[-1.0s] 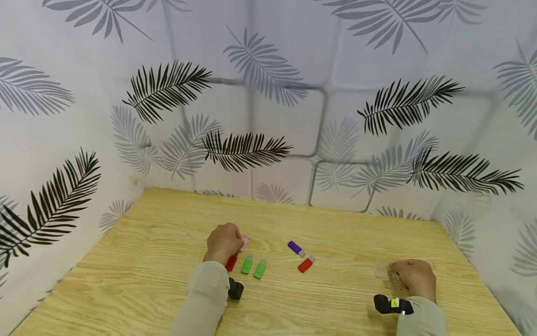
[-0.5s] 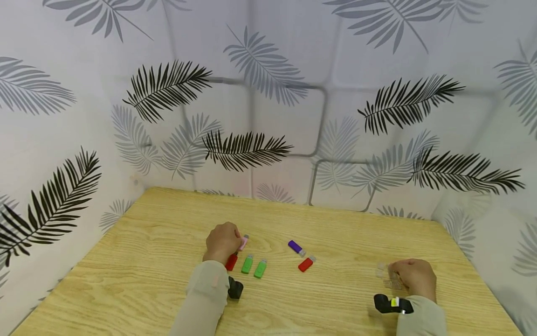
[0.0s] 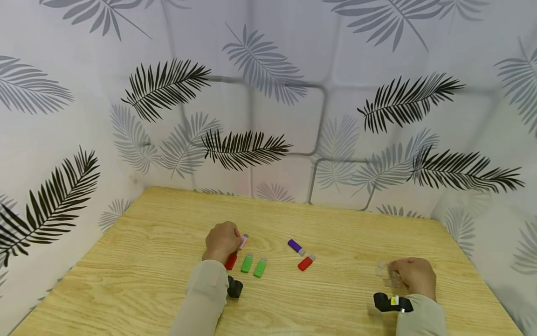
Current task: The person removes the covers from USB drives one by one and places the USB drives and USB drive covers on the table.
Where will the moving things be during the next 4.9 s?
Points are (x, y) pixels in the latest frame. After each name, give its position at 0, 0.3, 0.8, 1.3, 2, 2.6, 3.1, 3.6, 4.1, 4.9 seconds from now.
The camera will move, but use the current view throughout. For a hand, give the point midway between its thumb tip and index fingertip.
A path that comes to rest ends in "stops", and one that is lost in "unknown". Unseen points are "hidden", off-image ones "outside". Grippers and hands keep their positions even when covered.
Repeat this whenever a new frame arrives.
red USB drive: (305, 263) (305, 263) (305, 263) (305, 263) (305, 263) (305, 263) (308, 262) (308, 262) (310, 258) (311, 247)
left hand: (244, 234) (245, 234) (253, 233) (263, 235) (288, 245) (304, 257) (304, 257) (304, 258) (308, 256) (310, 239)
right hand: (385, 258) (385, 258) (385, 257) (384, 253) (367, 238) (353, 232) (339, 227) (334, 225) stops

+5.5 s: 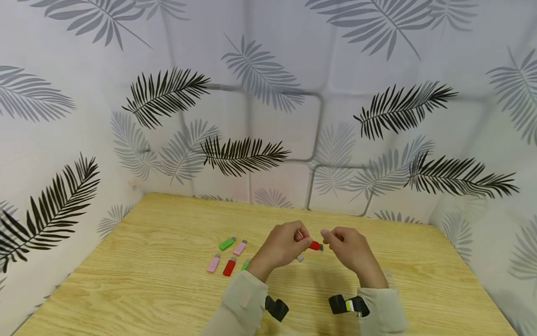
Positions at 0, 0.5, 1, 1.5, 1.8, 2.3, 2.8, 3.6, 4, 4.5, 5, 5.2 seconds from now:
red USB drive: (315, 245) (310, 239) (308, 235) (309, 237) (308, 236) (307, 235) (310, 234) (310, 235) (311, 235) (285, 219) stops
clear USB cover: (321, 247) (318, 240) (316, 237) hidden hidden hidden hidden hidden hidden hidden hidden hidden
left hand: (309, 235) (304, 229) (302, 225) (306, 228) (307, 227) (308, 224) (310, 224) (311, 225) (311, 226) (289, 211) stops
right hand: (320, 231) (315, 231) (311, 231) (309, 232) (310, 232) (309, 232) (312, 231) (314, 232) (315, 232) (344, 222) (339, 222) (340, 221)

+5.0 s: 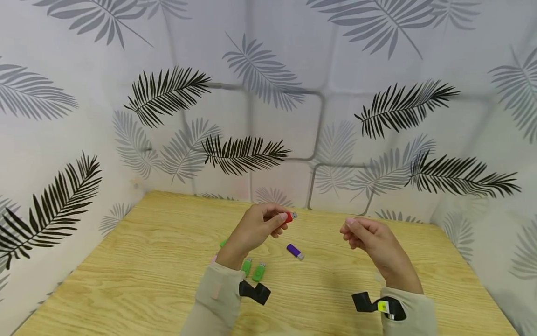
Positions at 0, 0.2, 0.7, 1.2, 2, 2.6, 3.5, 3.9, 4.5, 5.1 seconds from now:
red USB drive: (289, 217) (288, 217) (277, 213) (272, 216) (271, 225) (268, 234) (259, 245) (257, 248) stops
left hand: (289, 213) (288, 213) (279, 210) (275, 211) (274, 217) (270, 224) (263, 235) (261, 236) stops
right hand: (339, 221) (340, 220) (351, 217) (361, 219) (383, 229) (391, 248) (394, 258) (393, 263) stops

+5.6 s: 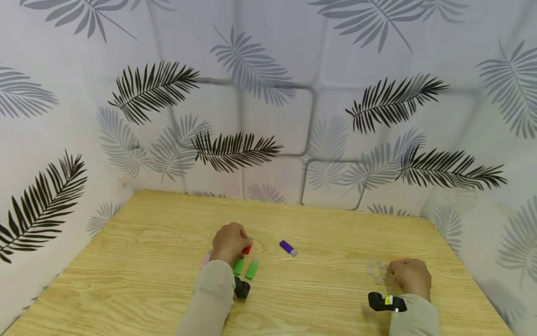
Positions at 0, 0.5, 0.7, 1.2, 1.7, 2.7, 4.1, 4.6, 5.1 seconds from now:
left hand: (252, 237) (251, 236) (251, 235) (252, 231) (255, 230) (265, 225) stops
right hand: (382, 262) (383, 260) (384, 257) (377, 249) (356, 239) (317, 238) (293, 248) stops

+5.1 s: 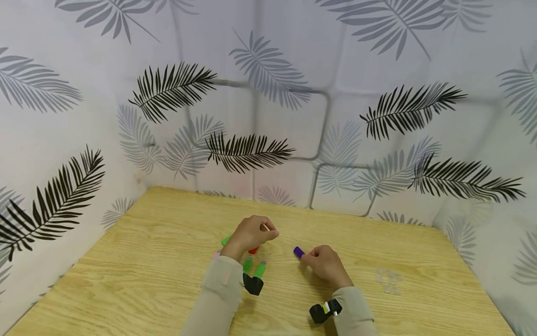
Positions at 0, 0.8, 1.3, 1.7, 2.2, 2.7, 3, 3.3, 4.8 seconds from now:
purple USB drive: (299, 252) (304, 245) (305, 233) (307, 231) (307, 235) (311, 232) (311, 232) (310, 232) (305, 227)
left hand: (278, 228) (284, 227) (295, 225) (300, 226) (304, 228) (305, 229) (306, 230) (306, 229) (294, 222)
right hand: (304, 254) (309, 245) (313, 235) (314, 233) (315, 235) (316, 227) (315, 226) (314, 227) (332, 223)

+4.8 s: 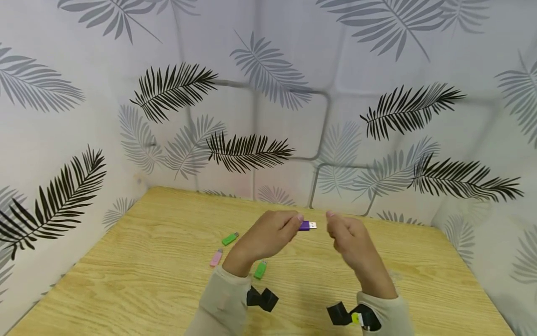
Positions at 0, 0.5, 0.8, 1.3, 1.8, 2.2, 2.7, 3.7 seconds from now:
purple USB drive: (305, 226) (290, 217) (291, 217) (289, 216) (288, 214) (287, 214) (283, 217) (273, 230)
left hand: (294, 221) (284, 215) (286, 216) (287, 213) (287, 211) (286, 213) (282, 215) (273, 228)
right hand: (333, 222) (356, 219) (347, 219) (339, 215) (350, 210) (375, 220) (391, 233) (395, 258)

